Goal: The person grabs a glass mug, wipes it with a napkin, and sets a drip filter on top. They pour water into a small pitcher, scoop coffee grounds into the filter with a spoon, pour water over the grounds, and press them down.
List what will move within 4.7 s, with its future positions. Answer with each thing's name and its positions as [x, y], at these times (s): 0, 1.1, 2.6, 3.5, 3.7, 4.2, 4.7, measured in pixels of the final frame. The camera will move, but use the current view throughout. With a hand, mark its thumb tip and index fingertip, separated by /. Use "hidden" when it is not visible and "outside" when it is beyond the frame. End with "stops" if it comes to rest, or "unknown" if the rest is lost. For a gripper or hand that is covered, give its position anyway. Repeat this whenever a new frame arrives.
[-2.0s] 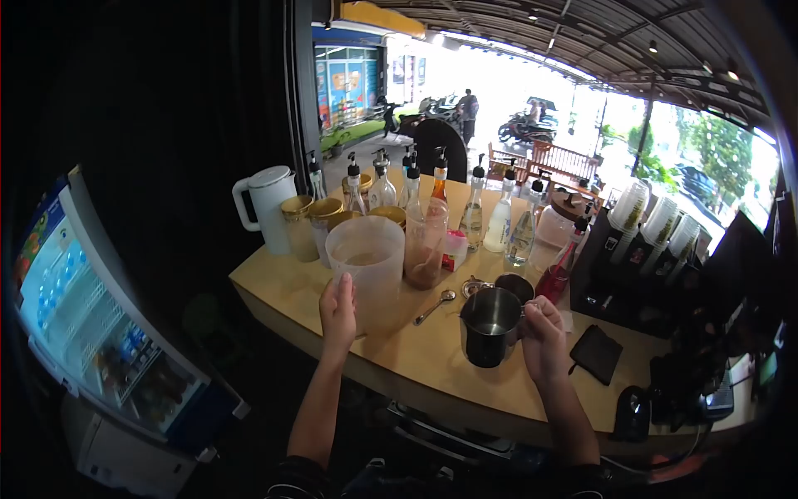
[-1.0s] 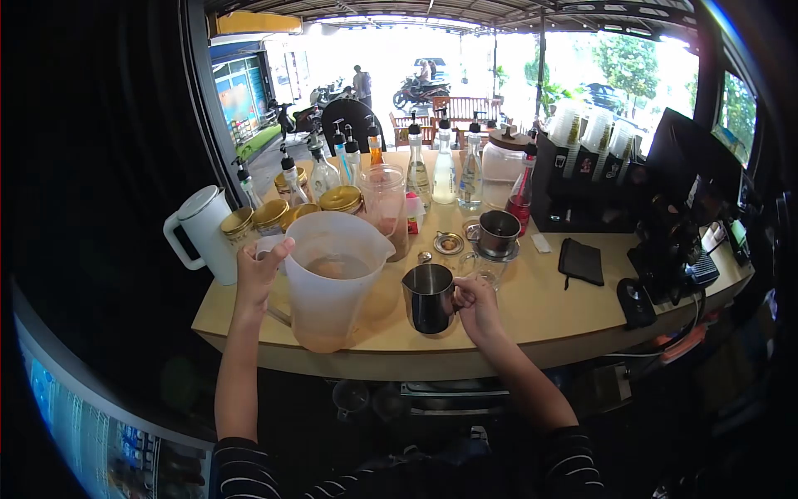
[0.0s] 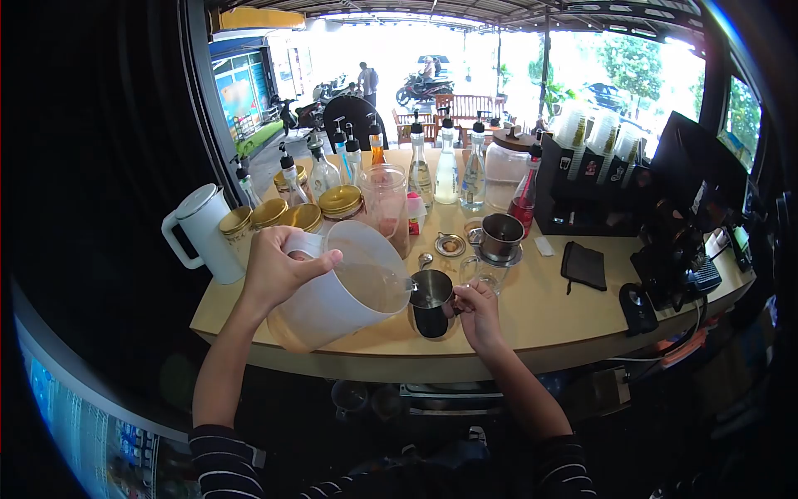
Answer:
large translucent plastic jug: [339, 286] [347, 281] [358, 279] [354, 266] [354, 259] [355, 250] [355, 250]
small steel pitcher: [431, 303] [440, 314] [441, 314] [440, 315] [441, 314] [457, 313] [562, 275]
left hand: [336, 256]/[307, 261] [341, 255]/[306, 262] [353, 257]/[309, 263] [303, 230]/[299, 240] [302, 234]/[298, 248] [294, 235]/[287, 234] [500, 267]/[465, 222]
right hand: [456, 287]/[468, 295] [465, 302]/[473, 309] [467, 304]/[473, 312] [466, 303]/[472, 311] [468, 302]/[472, 311] [485, 300]/[487, 303] [587, 258]/[594, 263]

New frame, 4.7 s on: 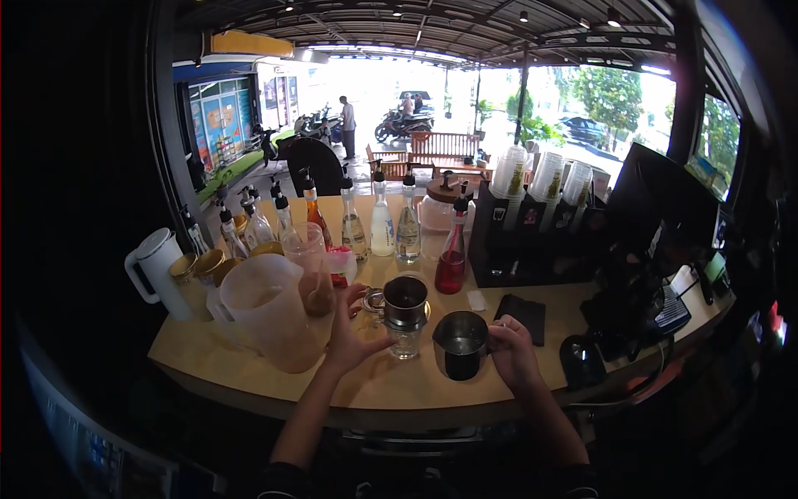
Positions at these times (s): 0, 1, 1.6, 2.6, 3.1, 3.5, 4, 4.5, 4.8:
small steel pitcher: [461, 344] [487, 278] [466, 266] [462, 264] [459, 260] [468, 256] [463, 255] [463, 258] [470, 258]
metal drip coffee filter: [405, 303] [425, 312] stops
clear glass mug: [404, 342] [424, 349] stops
left hand: [395, 334]/[362, 288] [428, 337]/[408, 293] stops
right hand: [492, 326]/[501, 332] [506, 258]/[519, 259] [474, 246]/[487, 243] [465, 246]/[477, 239] [461, 241]/[474, 235] [471, 238]/[483, 231] [465, 236]/[477, 230] [466, 240]/[478, 232] [474, 239]/[485, 232]

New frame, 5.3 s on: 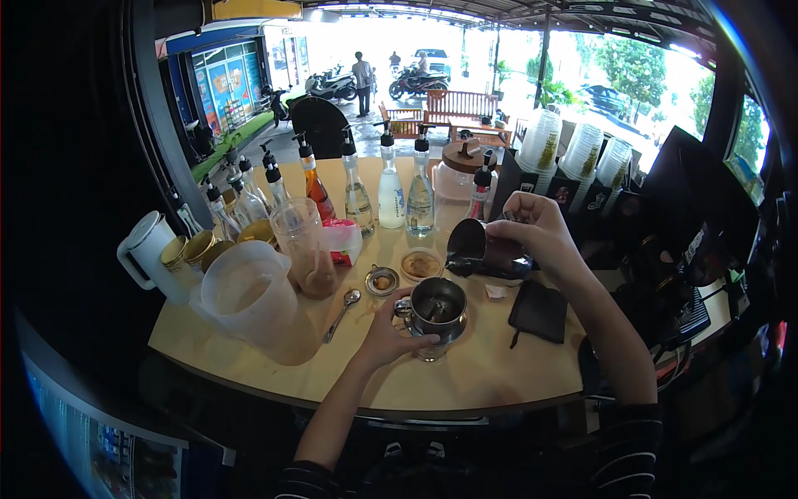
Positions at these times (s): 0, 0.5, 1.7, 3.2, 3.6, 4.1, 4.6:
small steel pitcher: [487, 251] [489, 248] [479, 303] [482, 313] stops
metal spoon: [342, 314] [342, 314] [353, 305] [458, 300] [454, 318] [448, 316] [455, 304]
left hand: [437, 341]/[417, 290] [438, 341]/[418, 290] [346, 317]/[342, 314] [445, 338]/[423, 280] [444, 335]/[422, 286] [443, 338]/[425, 286] [449, 331]/[429, 276]
right hand: [490, 228]/[507, 221] [492, 225]/[509, 219] [496, 283]/[506, 289] [479, 321]/[469, 306] [471, 333]/[464, 319] [469, 327]/[457, 316] [469, 322]/[463, 311]

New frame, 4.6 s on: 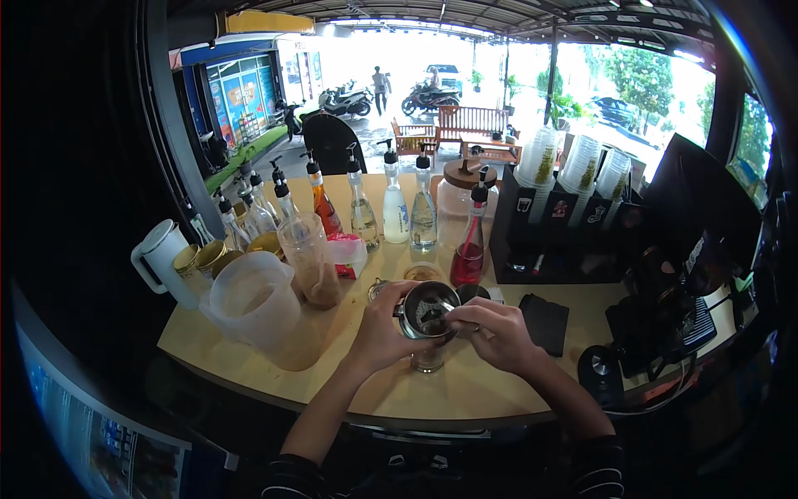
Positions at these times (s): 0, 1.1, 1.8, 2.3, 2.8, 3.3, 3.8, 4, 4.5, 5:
metal drip coffee filter: [430, 312] [427, 294] [430, 294] [433, 296] [434, 294] [430, 293] [428, 304] stops
metal spoon: [443, 313] [452, 291] [448, 292] [447, 289] [451, 288] [448, 278] [426, 295] [435, 293] [458, 286] [480, 279]
left hand: [440, 340]/[422, 288] [425, 324]/[419, 267] [426, 327]/[423, 267] [429, 328]/[425, 269] [434, 326]/[420, 270] [427, 325]/[424, 265] [430, 329]/[428, 269] [431, 332]/[425, 272] [433, 333]/[422, 274] [439, 338]/[419, 277]
right hand: [457, 331]/[451, 321] [464, 295]/[457, 292] [460, 291]/[454, 288] [454, 290]/[452, 288] [456, 291]/[453, 285] [454, 282]/[449, 280] [430, 297]/[427, 290] [433, 292]/[428, 285] [442, 291]/[439, 287] [500, 254]/[490, 267]

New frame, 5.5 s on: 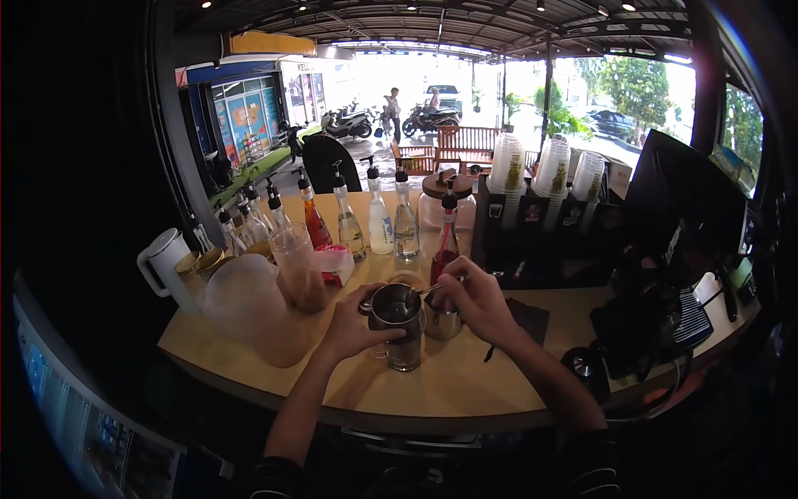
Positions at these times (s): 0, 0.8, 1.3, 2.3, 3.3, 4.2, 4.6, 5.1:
small steel pitcher: [441, 317] [441, 317] [447, 313] [449, 267] [427, 260] [433, 264] [419, 263] [438, 263]
metal spoon: [426, 291] [386, 282] [362, 276] [359, 282] stops
left hand: [402, 336]/[386, 286] [408, 326]/[395, 297] [379, 288]/[377, 283] [367, 279]/[368, 277] [373, 287]/[370, 283] [360, 281]/[358, 279] [359, 282]/[355, 282] [364, 284]/[362, 280]
right hand: [445, 274]/[445, 280] [395, 299]/[398, 293] [472, 306]/[475, 302] [471, 248]/[482, 255] [430, 242]/[444, 239] [433, 247]/[451, 243] [425, 244]/[441, 240] [445, 246]/[466, 242]

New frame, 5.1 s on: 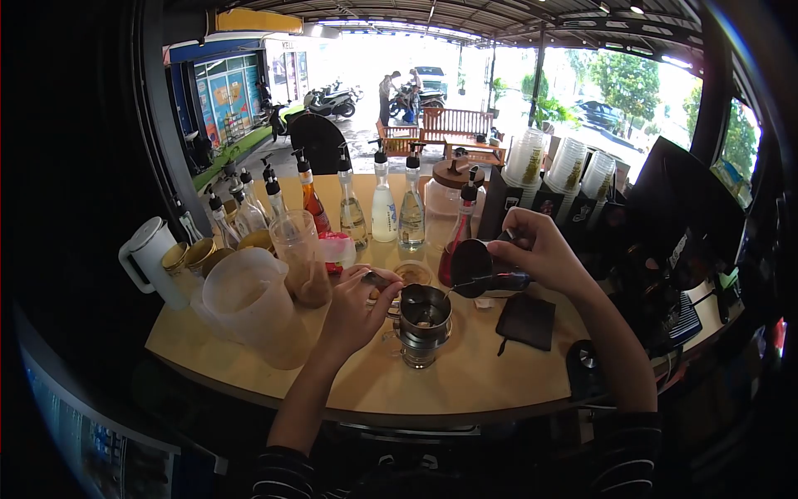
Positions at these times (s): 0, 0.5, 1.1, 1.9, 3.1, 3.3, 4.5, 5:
small steel pitcher: [487, 268] [476, 255] [484, 263] [455, 301] [469, 298] stops
metal drip coffee filter: [424, 316] [424, 316] [424, 316] [424, 316] [423, 312] [426, 303] [427, 291] [426, 293]
metal spoon: [389, 286] [385, 287] [392, 286] [403, 291] [443, 306] [450, 294] [461, 274] [442, 291]
left hand: [397, 286]/[394, 281] [391, 287]/[389, 284] [400, 289]/[397, 284] [412, 297]/[408, 291] [392, 297]/[400, 307] [398, 293]/[399, 302] [403, 285]/[398, 289] [397, 285]/[395, 293]
right hand: [489, 248]/[509, 244] [472, 235]/[495, 232] [495, 242]/[509, 249] [472, 292]/[473, 292] [453, 317]/[451, 306] [457, 306]/[457, 298] [457, 271]/[461, 271] [462, 286]/[460, 286]

